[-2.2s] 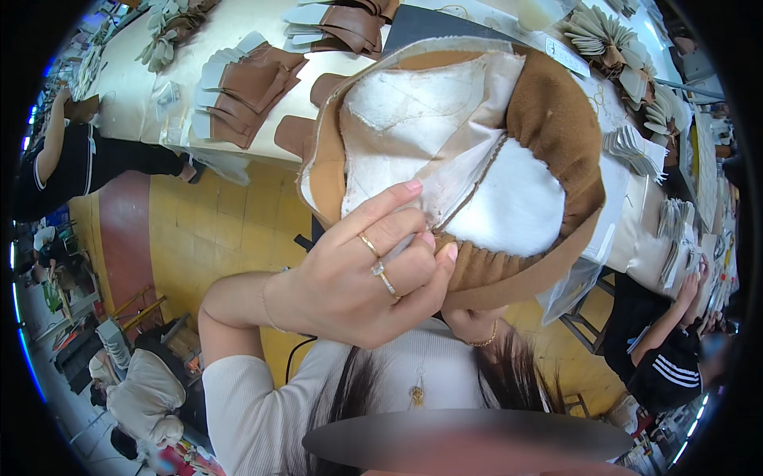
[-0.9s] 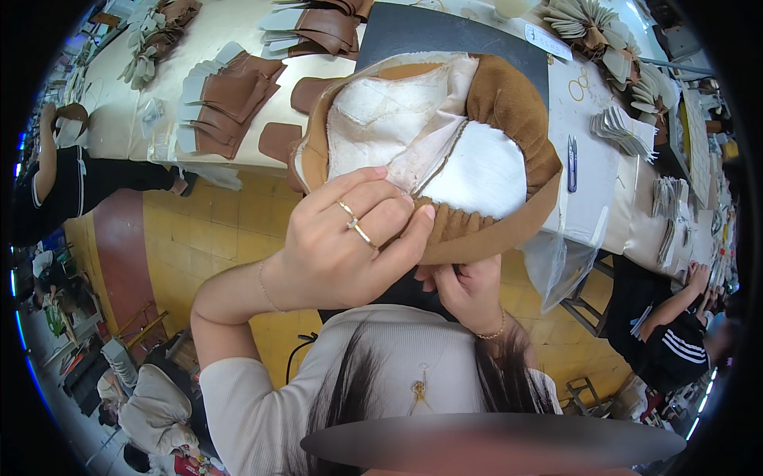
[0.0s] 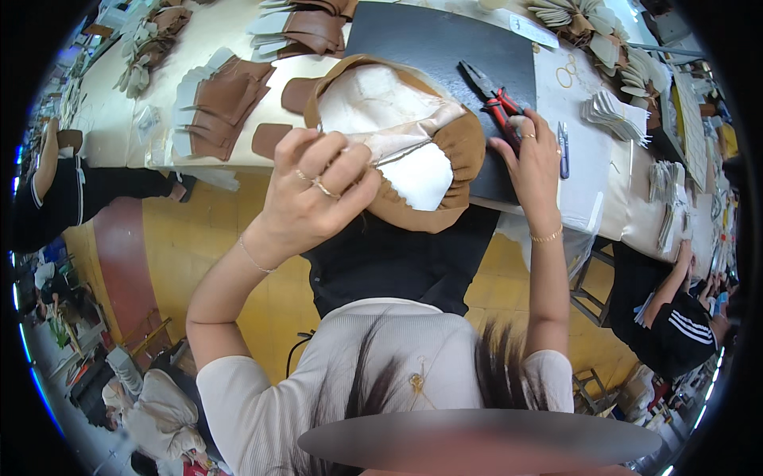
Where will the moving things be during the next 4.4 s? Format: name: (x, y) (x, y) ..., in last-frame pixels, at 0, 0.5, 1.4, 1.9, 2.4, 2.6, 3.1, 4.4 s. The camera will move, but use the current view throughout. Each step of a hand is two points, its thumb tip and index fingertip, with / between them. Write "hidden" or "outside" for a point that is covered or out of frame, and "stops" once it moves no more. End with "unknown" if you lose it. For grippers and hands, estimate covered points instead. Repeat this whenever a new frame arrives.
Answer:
tan suede shoe upper: (397, 143) (363, 139) (374, 173) (389, 180) (361, 213) (348, 200) (345, 187) (298, 181)
red and black pliers: (498, 101) (536, 106) (438, 140) (419, 161) (418, 194) (434, 207) (450, 192) (547, 214)
left hand: (356, 183)/(368, 173) (317, 182)/(304, 142) (328, 155)/(289, 101) (338, 165)/(309, 107) (315, 194)/(361, 168) (291, 180)/(337, 149) (290, 161)/(318, 108) (254, 174)/(266, 153)
right hand: (498, 139)/(516, 126) (513, 144)/(509, 135) (493, 170)/(488, 155) (468, 190)/(470, 169) (454, 221)/(473, 215) (467, 237)/(493, 226) (475, 220)/(495, 209) (549, 259)/(569, 259)

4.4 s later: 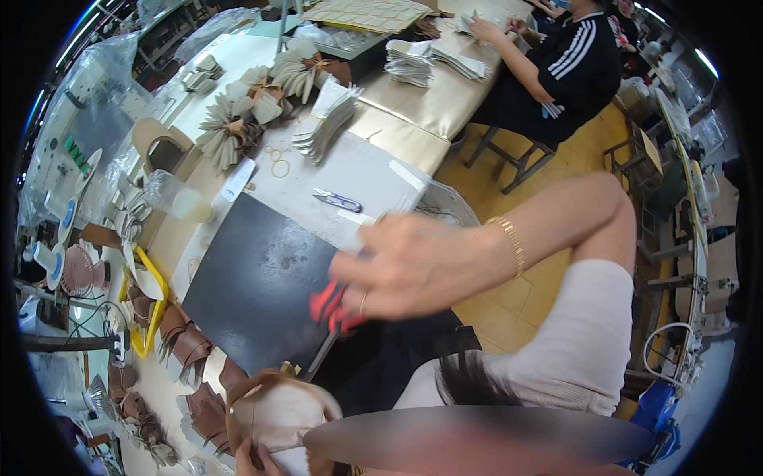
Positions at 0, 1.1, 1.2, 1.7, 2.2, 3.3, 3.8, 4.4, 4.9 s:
tan suede shoe upper: (283, 419) (276, 421) (289, 413) (283, 388) (293, 395) (267, 373) (298, 366) (310, 371) (300, 365)
red and black pliers: (328, 309) (290, 243) stops
sewing needle with thread: hidden hidden hidden (319, 157) (260, 391) hidden hidden hidden hidden
left hand: (265, 439)/(252, 428) (255, 436)/(223, 415) (262, 422)/(223, 401) (251, 406)/(245, 398) (251, 401)/(249, 387) (274, 401)/(258, 387) (329, 399)/(312, 387) (342, 400)/(332, 394) (333, 402)/(316, 394)
right hand: (370, 313)/(376, 294) (255, 271)/(240, 271) (263, 240)/(240, 238) (321, 158)/(298, 155) (282, 384)/(280, 379) (290, 378)/(289, 375) (334, 372)/(325, 369) (349, 380)/(330, 360) (347, 371)/(346, 380)

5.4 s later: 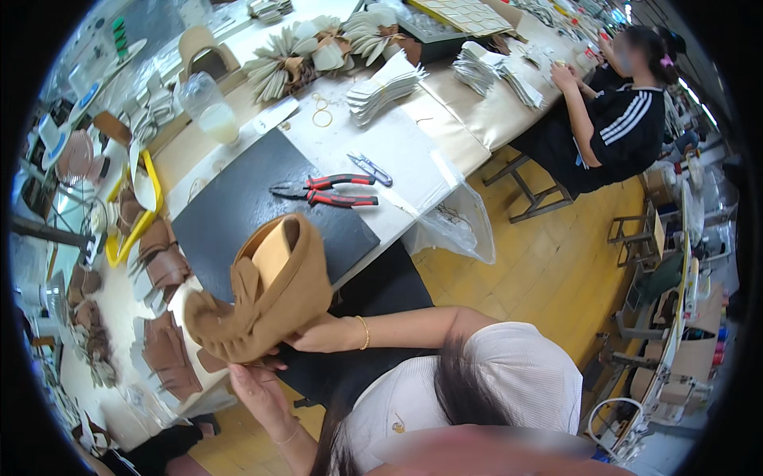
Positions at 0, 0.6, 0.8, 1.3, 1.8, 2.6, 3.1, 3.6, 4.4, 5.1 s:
tan suede shoe upper: (265, 292) (258, 326) (259, 323) (258, 324) (253, 328) (239, 349) (244, 345) (232, 386) (241, 365) (227, 351)
red and black pliers: (316, 190) (316, 190) (316, 190) (305, 196) (310, 189) (327, 289) (317, 324) (380, 271) (307, 189) (307, 189)
left hand: (232, 370)/(239, 345) (227, 373)/(229, 354) (235, 372)/(236, 356) (237, 368)/(232, 350) (223, 359)/(220, 344) (213, 339)/(209, 318) (244, 352)/(231, 335) (193, 394)/(184, 384) (196, 376)/(184, 345) (195, 365)/(184, 342)
right hand: (280, 339)/(264, 328) (346, 300)/(347, 292) (296, 238)/(300, 209) (300, 228)/(303, 197) (316, 209)/(328, 192) (373, 281)/(355, 274) (367, 312)/(354, 303) (431, 275)/(444, 262) (297, 354)/(263, 305) (360, 303)/(358, 300)

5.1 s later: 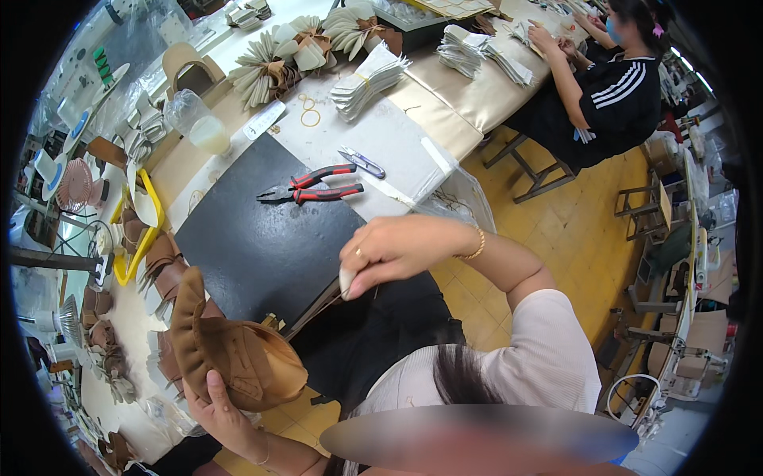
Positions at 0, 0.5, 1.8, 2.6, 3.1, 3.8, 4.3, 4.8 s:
tan suede shoe upper: (236, 355) (239, 359) (267, 340) (270, 331) (283, 331) (280, 421) (257, 456) (240, 445)
red and black pliers: (300, 189) (300, 189) (300, 189) (300, 189) (300, 189) (248, 230) (140, 341) (139, 355)
sewing needle with thread: (337, 299) (368, 197) (280, 364) (277, 348) hidden hidden hidden hidden
left hand: (206, 371)/(195, 350) (209, 375)/(199, 356) (244, 369)/(252, 333) (270, 334)/(260, 325) (289, 350)/(266, 349) (291, 456)/(281, 447) outside (251, 469)/(230, 460)
right hand: (358, 298)/(356, 295) (374, 182)/(358, 178) (306, 350)/(280, 354) (297, 340)/(293, 334) (312, 364)/(299, 329) (260, 239)/(249, 222) (144, 342)/(135, 333) (197, 426)/(191, 422)

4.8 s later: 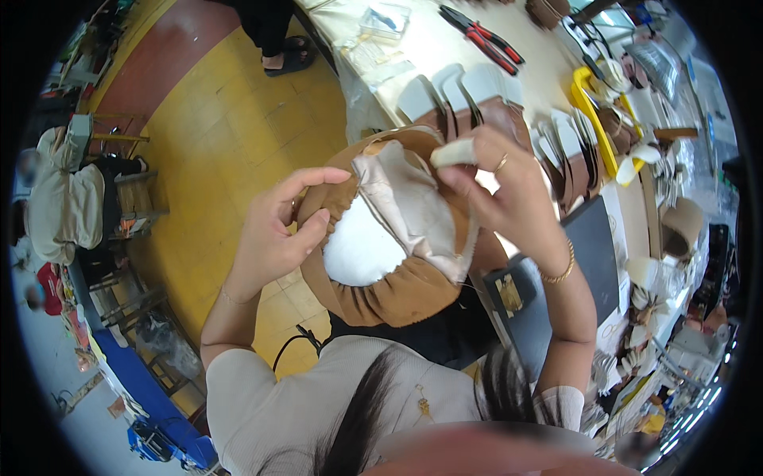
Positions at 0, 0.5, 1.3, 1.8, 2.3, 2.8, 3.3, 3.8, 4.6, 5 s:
tan suede shoe upper: (387, 228) (512, 335) (519, 356) (494, 365) (502, 348) (508, 354) (511, 358) (510, 361) (539, 383) (514, 395)
sewing needle with thread: hidden hidden hidden (592, 436) (563, 388) (525, 332) (522, 334) (517, 341) hidden hidden
left hand: (323, 217)/(343, 178) (490, 318)/(523, 285) (534, 341)/(531, 327) (514, 336)/(517, 321) (521, 307)/(517, 303) (530, 318)/(526, 311) (527, 326)/(523, 316) (517, 337)/(517, 326) (510, 380)/(524, 381) (500, 386)/(520, 389)
right hand: (447, 172)/(451, 158) (522, 310)/(530, 303) (554, 340)/(555, 337) (606, 455)/(606, 446) (575, 468)/(576, 455) (514, 356)/(509, 355) (514, 359)/(508, 357) (508, 363)/(507, 357) (509, 429)/(519, 416) (516, 393)/(525, 384)

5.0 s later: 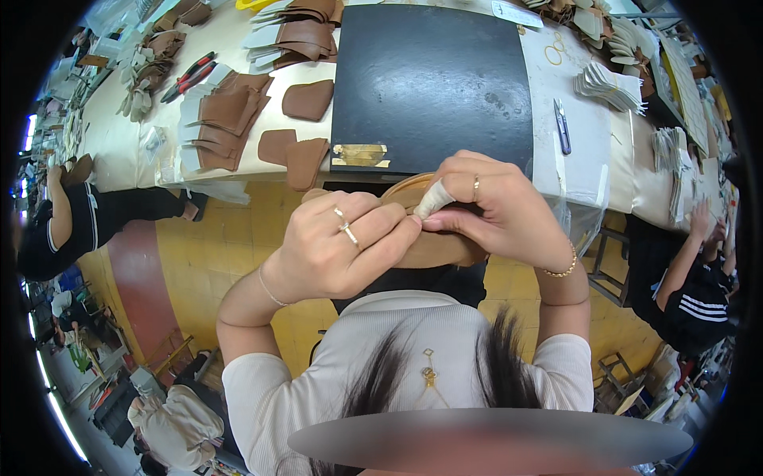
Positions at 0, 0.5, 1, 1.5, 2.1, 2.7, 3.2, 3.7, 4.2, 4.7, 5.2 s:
tan suede shoe upper: (423, 232) (441, 220) (424, 257) (421, 251) (413, 258) (448, 201) (461, 250) (477, 216) (469, 249) (473, 250) (477, 254)
sewing needle with thread: hidden hidden (639, 159) (439, 258) (422, 264) hidden hidden hidden hidden hidden hidden
left hand: (393, 239)/(405, 221) (390, 222)/(424, 203) (376, 273)/(399, 253) (384, 273)/(396, 261) (387, 283)/(396, 269) (414, 98)/(429, 89) (429, 149)/(448, 139) (423, 158)/(440, 163) (425, 183)/(439, 190) (429, 183)/(444, 187) (428, 182)/(447, 185)
right hand: (436, 225)/(431, 206) (429, 189)/(442, 177) (674, 129)/(664, 126) (490, 240)/(478, 236) (466, 254)/(457, 240) (428, 112)/(414, 110) (510, 221)/(496, 203) (534, 228)/(519, 210) (524, 222)/(510, 205) (543, 224)/(525, 203) (544, 228)/(528, 205)

